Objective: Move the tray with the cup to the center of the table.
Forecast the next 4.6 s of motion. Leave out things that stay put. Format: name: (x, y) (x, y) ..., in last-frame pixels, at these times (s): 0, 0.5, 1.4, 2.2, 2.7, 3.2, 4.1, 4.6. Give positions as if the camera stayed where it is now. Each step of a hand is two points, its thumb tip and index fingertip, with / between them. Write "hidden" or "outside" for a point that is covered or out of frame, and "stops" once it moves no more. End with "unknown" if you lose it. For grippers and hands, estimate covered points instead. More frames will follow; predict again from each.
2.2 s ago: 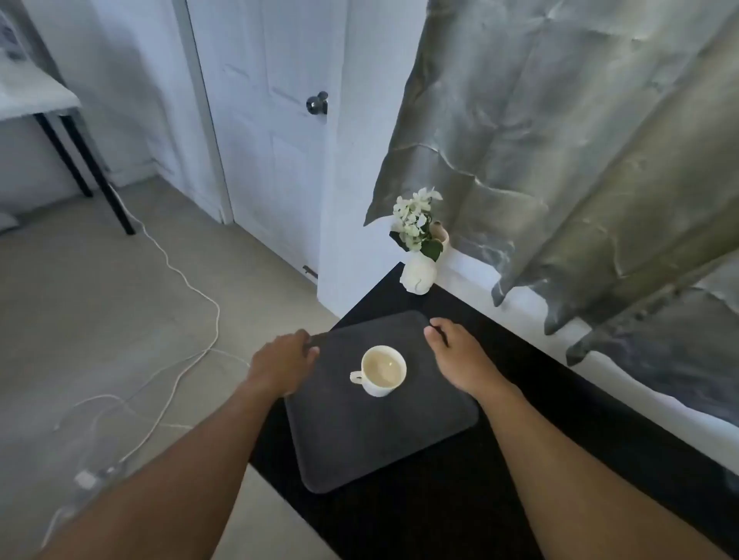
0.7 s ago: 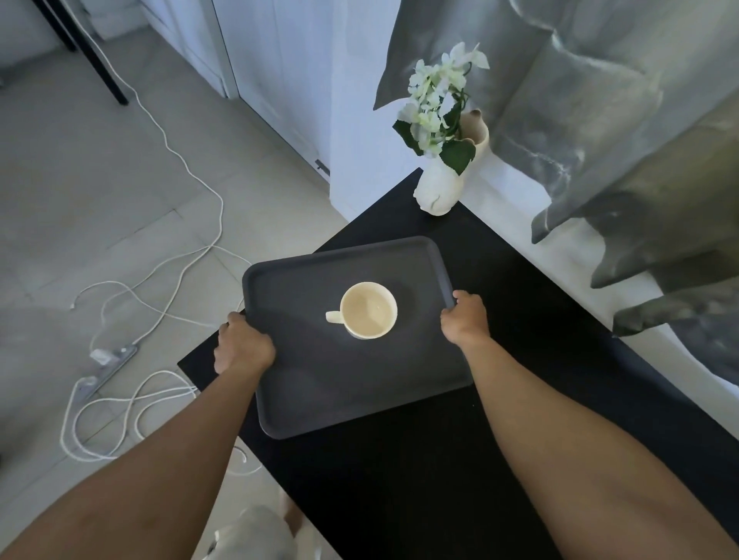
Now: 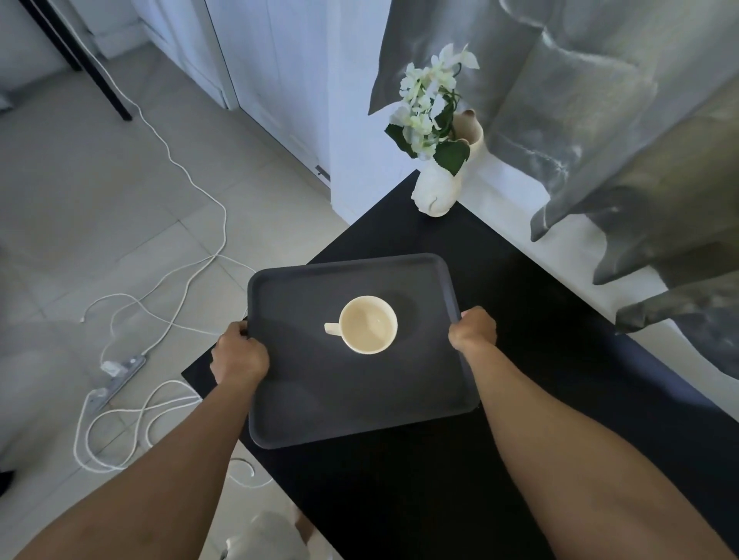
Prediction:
dark gray tray: (358, 349) (383, 346) (485, 352) (503, 335) (506, 326) stops
cream cup: (368, 324) (398, 325) (507, 341) (521, 323) (519, 315) (520, 310) (536, 318) (536, 318)
left hand: (246, 341)/(246, 325) (272, 315)/(277, 298) (402, 270)/(408, 260) (431, 258)/(435, 252) (435, 251)/(440, 244) (438, 246)/(439, 240) (463, 255)/(462, 254) (569, 344)/(562, 339)
right hand: (456, 330)/(467, 318) (490, 349)/(494, 342) (588, 417)/(580, 419) (592, 399)/(582, 400) (592, 392)/(586, 391) (595, 386)/(597, 382) (628, 395)/(611, 397) (703, 512)/(677, 520)

